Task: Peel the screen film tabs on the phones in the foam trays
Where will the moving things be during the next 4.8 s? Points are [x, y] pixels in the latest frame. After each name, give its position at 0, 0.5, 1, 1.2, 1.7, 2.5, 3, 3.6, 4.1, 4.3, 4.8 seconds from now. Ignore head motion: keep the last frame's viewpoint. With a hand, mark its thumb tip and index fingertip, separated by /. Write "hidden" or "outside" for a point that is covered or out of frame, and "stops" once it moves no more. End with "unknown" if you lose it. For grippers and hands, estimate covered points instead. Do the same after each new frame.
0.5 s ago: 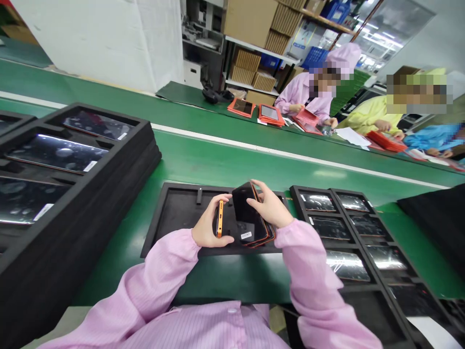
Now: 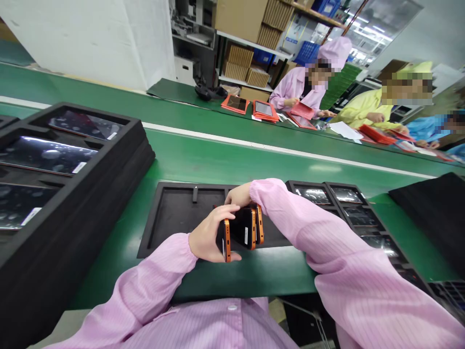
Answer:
orange-edged phone: [225, 239] [216, 231] [209, 224] [205, 221] [206, 218] [199, 218] [206, 229] [208, 228] [208, 226] [209, 225] [205, 229]
orange-edged phone: [246, 228] [226, 227] [212, 216] [208, 211] [212, 213] [201, 212] [206, 224] [209, 222] [207, 220] [209, 221] [208, 227]
orange-edged phone: [258, 225] [234, 229] [225, 220] [220, 216] [229, 212] [226, 218] [216, 223] [219, 225] [220, 224] [220, 222] [213, 227]
left hand: [240, 262]/[238, 218] [233, 251]/[221, 203] [222, 243]/[210, 195] [222, 242]/[206, 194] [221, 239]/[206, 192] [212, 237]/[208, 203] [215, 253]/[206, 206] [224, 262]/[215, 203] [225, 256]/[216, 202] [226, 255]/[218, 201] [221, 255]/[217, 228]
right hand: [219, 189]/[222, 189] [204, 204]/[205, 204] [221, 247]/[210, 202] [208, 244]/[205, 198] [221, 236]/[217, 195] [214, 238]/[219, 196] [205, 248]/[212, 200] [204, 247]/[209, 204] unknown

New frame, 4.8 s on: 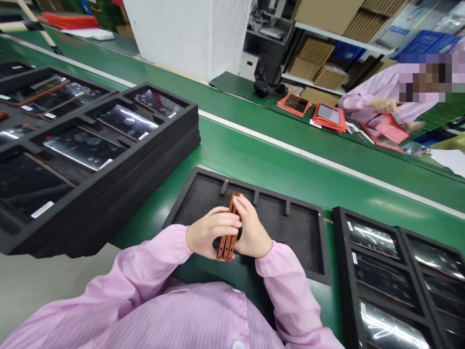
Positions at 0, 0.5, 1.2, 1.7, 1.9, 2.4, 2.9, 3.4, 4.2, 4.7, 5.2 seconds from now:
orange-edged phone: [225, 228] [236, 219] [232, 226] [237, 217] [238, 219] [238, 220] [238, 220] [239, 222] [237, 224] [239, 218] [234, 231]
orange-edged phone: [230, 228] [241, 219] [237, 226] [243, 218] [243, 219] [244, 220] [244, 221] [245, 223] [244, 225] [245, 219] [242, 232]
orange-edged phone: [234, 229] [246, 220] [242, 227] [248, 219] [250, 221] [250, 221] [251, 223] [252, 225] [251, 227] [252, 221] [249, 234]
left hand: [234, 262]/[239, 232] [235, 252]/[243, 257] [242, 190]/[245, 187] [245, 194]/[254, 184] [240, 206]/[255, 186] [243, 216]/[256, 187] [249, 214]/[258, 189] [248, 212]/[258, 190] [247, 213]/[257, 195] [255, 234]/[254, 183] [241, 258]/[255, 210]
right hand: [230, 233]/[233, 201] [247, 204]/[248, 190] [246, 196]/[244, 190] [255, 198]/[256, 186] [251, 206]/[256, 186] [250, 214]/[257, 186] [249, 209]/[259, 188] [249, 208]/[259, 190] [255, 213]/[259, 191] [231, 238]/[258, 196] [225, 244]/[258, 206]

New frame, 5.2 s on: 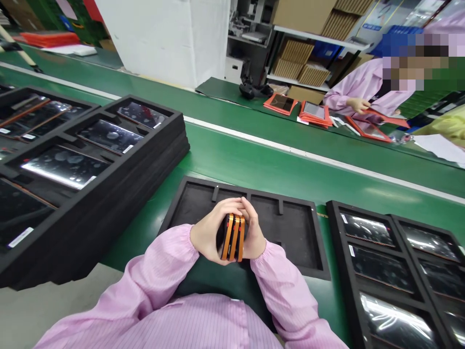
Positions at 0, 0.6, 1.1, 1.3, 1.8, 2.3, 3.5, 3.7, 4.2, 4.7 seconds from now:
orange-edged phone: [226, 238] [222, 228] [228, 232] [227, 232] [231, 225] [246, 222] [223, 225] stops
orange-edged phone: [234, 238] [230, 228] [237, 232] [235, 232] [237, 225] [252, 224] [228, 226] stops
orange-edged phone: [241, 238] [238, 229] [244, 233] [243, 234] [243, 225] [256, 225] [234, 226] stops
left hand: [235, 264]/[244, 214] [238, 257]/[239, 205] [240, 260]/[248, 211] [238, 258]/[246, 212] [239, 260]/[245, 261] [230, 224]/[253, 229] [236, 191]/[244, 192] stops
right hand: [219, 251]/[248, 209] [218, 247]/[229, 205] unknown

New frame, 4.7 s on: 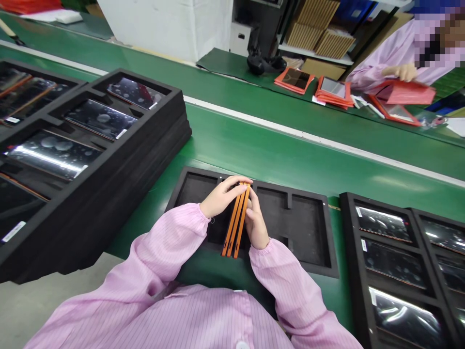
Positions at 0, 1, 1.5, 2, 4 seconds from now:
orange-edged phone: [230, 220] [235, 217] [234, 244] [247, 240] [192, 211]
orange-edged phone: [236, 220] [241, 218] [243, 243] [257, 240] [234, 211]
orange-edged phone: [242, 221] [246, 220] [249, 245] [263, 241] [260, 236]
left hand: [245, 185]/[252, 183] [254, 207]/[249, 167] [243, 274]/[254, 216] [255, 280]/[266, 288] [229, 232]/[236, 220]
right hand: [246, 208]/[246, 186] [225, 230]/[249, 184] [231, 255]/[239, 210] [261, 246]/[249, 250] [262, 224]/[249, 225]

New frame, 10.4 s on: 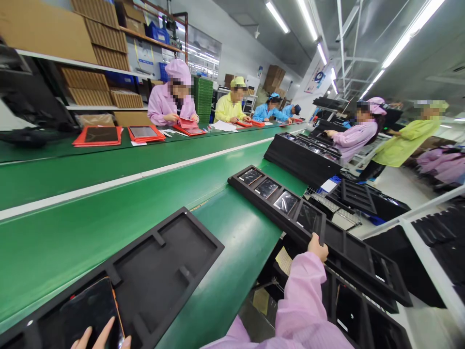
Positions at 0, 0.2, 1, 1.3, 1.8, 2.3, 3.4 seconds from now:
orange-edged phone: [91, 315] [91, 315] [91, 315] [91, 315] [91, 326] [88, 319] [205, 263]
black foam tray: [109, 296] [109, 296] [109, 296] [109, 296] [124, 297] [125, 294] [227, 275]
right hand: [315, 235]/[320, 242] [316, 235]/[318, 238] [311, 234]/[322, 238] [238, 233]/[241, 223] [102, 326]/[108, 305] [109, 308]/[100, 299] [290, 280]/[297, 269]

